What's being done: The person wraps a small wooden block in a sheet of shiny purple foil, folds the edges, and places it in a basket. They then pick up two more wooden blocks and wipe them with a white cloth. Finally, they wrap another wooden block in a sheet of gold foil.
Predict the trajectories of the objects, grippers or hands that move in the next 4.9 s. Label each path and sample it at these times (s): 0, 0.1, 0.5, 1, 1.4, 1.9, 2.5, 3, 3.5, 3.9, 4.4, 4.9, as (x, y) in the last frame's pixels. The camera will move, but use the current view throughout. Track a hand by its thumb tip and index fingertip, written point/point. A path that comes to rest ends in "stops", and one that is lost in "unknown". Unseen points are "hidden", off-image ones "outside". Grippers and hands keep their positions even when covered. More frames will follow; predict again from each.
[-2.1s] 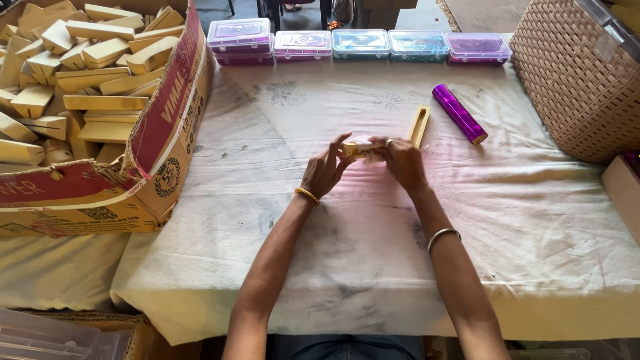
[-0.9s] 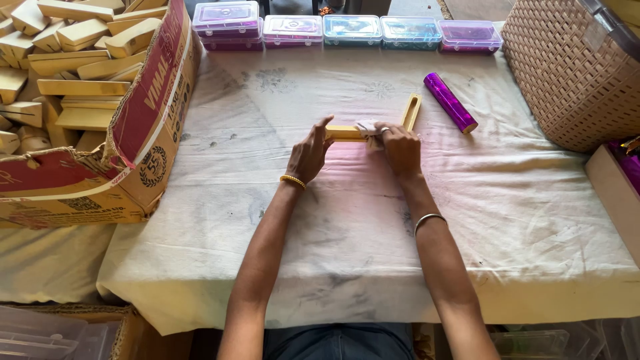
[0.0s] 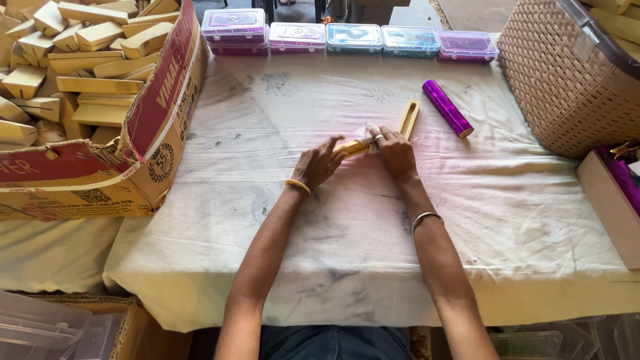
long slotted wooden block: (356, 147) (355, 151) (354, 150) (361, 156) (359, 153) (345, 142) (354, 144) (372, 149) (374, 150) (365, 155) (359, 148) (365, 152)
small white cloth: (370, 138) (363, 137) (367, 139) (377, 135) (368, 142) (364, 141) (369, 141) (350, 150) (348, 153) (354, 148) (356, 146) hidden
left hand: (343, 152)/(341, 134) (349, 157)/(344, 142) (346, 154)/(345, 145) (353, 158)/(357, 150) (353, 157)/(352, 139) (333, 148)/(324, 129) (345, 153)/(331, 123) (344, 154)/(345, 128) (342, 153)/(345, 134) (346, 152)/(344, 130) (339, 147)/(349, 129) (346, 142)/(356, 124)
right hand: (379, 137)/(375, 127) (372, 139)/(368, 128) (373, 135)/(370, 123) (394, 126)/(387, 137) (374, 133)/(375, 137) (370, 142)/(374, 128) (372, 143)/(368, 133) (348, 152)/(347, 143) (343, 154)/(346, 155) (349, 154)/(353, 153) (355, 148)/(359, 141) (351, 155)/(354, 144)

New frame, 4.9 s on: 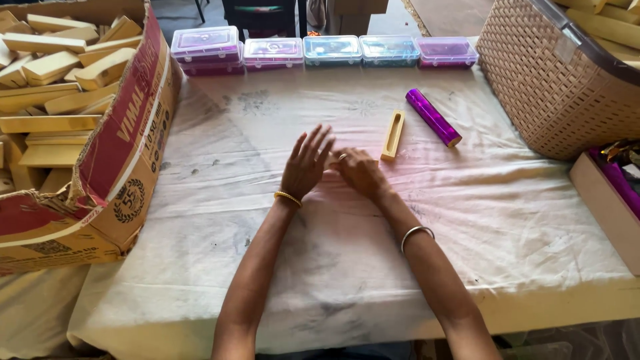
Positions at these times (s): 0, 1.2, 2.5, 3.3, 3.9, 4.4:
small white cloth: hidden (356, 142) (348, 155) (328, 164) (322, 163) (353, 146)
left hand: (325, 154)/(334, 136) (342, 170)/(342, 175) (327, 152)/(315, 144) (333, 165)/(320, 137) (335, 165)/(320, 136) (316, 147)/(316, 141)
right hand: (332, 166)/(334, 155) (380, 134)/(374, 143) (350, 154)/(349, 147) (335, 166)/(329, 158) (335, 165)/(326, 155) (361, 140)/(357, 142)

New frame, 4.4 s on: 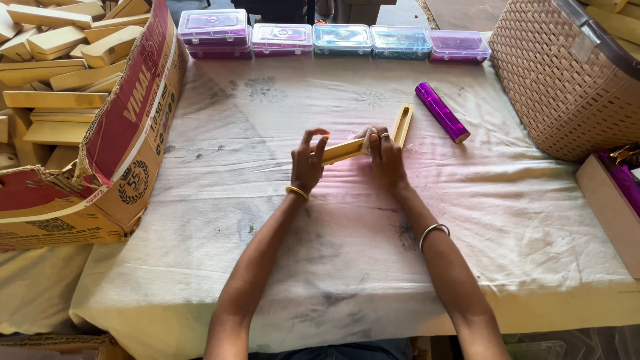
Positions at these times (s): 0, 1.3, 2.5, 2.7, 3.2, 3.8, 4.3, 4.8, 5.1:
long slotted wooden block: (346, 151) (319, 131) (357, 162) (355, 167) (355, 157) (345, 148) (344, 150) (350, 151) (353, 150)
small white cloth: (363, 138) (364, 138) (369, 154) (378, 150) (388, 139) (371, 146) (349, 148) (346, 149) (364, 143)
left hand: (326, 138)/(326, 131) (313, 130)/(318, 130) (346, 170)/(355, 151) (353, 180)/(357, 161) (348, 173)/(345, 144) (335, 155)/(322, 130) (340, 156)/(325, 125) (348, 163)/(337, 125) (345, 160)/(330, 121)
right hand: (372, 133)/(367, 134) (387, 132)/(378, 131) (374, 138)/(367, 149) (370, 140)/(370, 151) (393, 127)/(391, 131) (365, 144)/(363, 140) (349, 150)/(353, 142) (350, 154)/(354, 142) (364, 144)/(369, 137)

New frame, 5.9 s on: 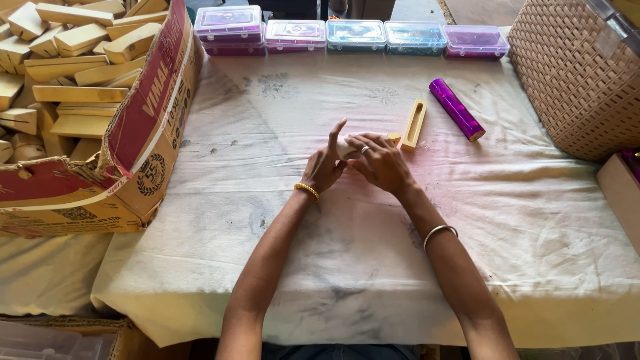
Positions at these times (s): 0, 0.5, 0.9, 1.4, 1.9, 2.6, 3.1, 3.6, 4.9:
long slotted wooden block: (366, 146) (367, 149) (357, 149) (360, 150) (365, 156) (373, 153) (374, 153) (361, 161) (368, 148)
small white cloth: (346, 148) (353, 148) (370, 137) (372, 140) (370, 148) (376, 141) (393, 138) (352, 154) (370, 133)
left hand: (350, 160)/(341, 121) (349, 154)/(345, 129) (345, 146)/(340, 123) (347, 145)/(345, 125) (341, 151)/(361, 135) (356, 157)/(367, 142) (365, 165)/(374, 148) (348, 143)/(355, 156) (347, 145)/(348, 131)
right hand: (350, 161)/(349, 140) (353, 151)/(354, 144) (368, 146)/(373, 137) (374, 144)/(371, 136) (365, 150)/(362, 145) (383, 134)/(377, 133) (411, 124)/(403, 134) (361, 148)/(357, 147) (355, 144)/(353, 134)

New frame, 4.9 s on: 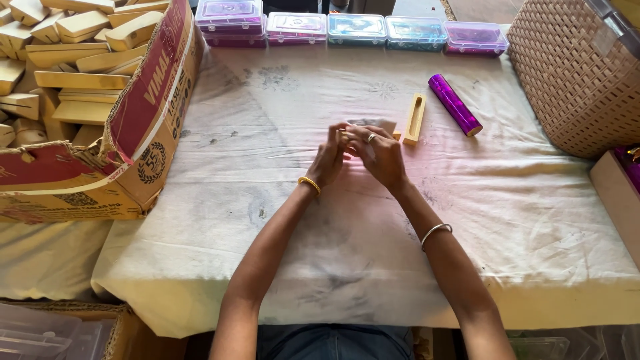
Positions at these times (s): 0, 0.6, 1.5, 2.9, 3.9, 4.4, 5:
long slotted wooden block: (368, 142) hidden hidden (368, 145) (354, 140) (343, 146) (347, 141)
small white cloth: (370, 127) (352, 144) (361, 139) (383, 123) (337, 141) (344, 141) (369, 131)
left hand: (347, 139)/(349, 125) (349, 143)/(350, 119) (352, 149)/(349, 120) (357, 150)/(359, 138) (331, 129)/(337, 137) (330, 125)/(336, 140) (336, 129)/(338, 136)
right hand: (355, 138)/(354, 128) (360, 142)/(360, 132) (373, 141)/(372, 128) (393, 124)/(385, 131) (343, 153)/(342, 147) (342, 154)/(344, 146) (357, 145)/(368, 139)

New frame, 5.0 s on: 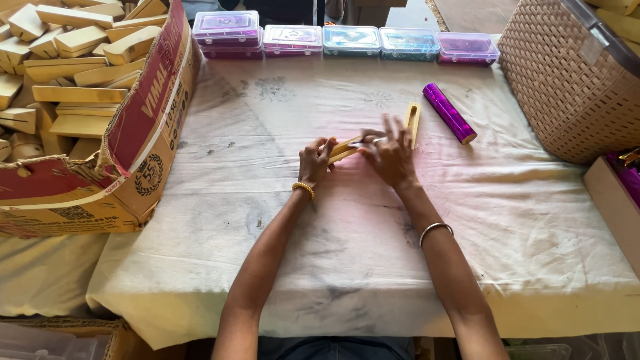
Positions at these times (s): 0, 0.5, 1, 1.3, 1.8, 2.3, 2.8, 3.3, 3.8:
long slotted wooden block: (346, 149) (338, 149) (342, 153) (339, 150) (351, 148) (360, 155) (333, 138) (345, 144) (366, 167)
small white cloth: (368, 139) (351, 139) (354, 144) (355, 147) (378, 133) (386, 128) (365, 132) (401, 130) (373, 149)
left hand: (335, 137)/(338, 144) (319, 132)/(330, 137) (329, 137)/(340, 142) (322, 137)/(337, 147) (332, 135)/(344, 144) (341, 145)/(349, 150) (343, 140)/(347, 137) (337, 140)/(350, 142) (369, 183)/(363, 169)
right hand: (356, 153)/(366, 146) (356, 151)/(350, 140) (363, 150)/(355, 139) (363, 153)/(360, 141) (385, 133)/(382, 124) (402, 127)/(394, 138) (383, 135)/(370, 137) (417, 129)/(397, 119) (377, 141)/(374, 141)

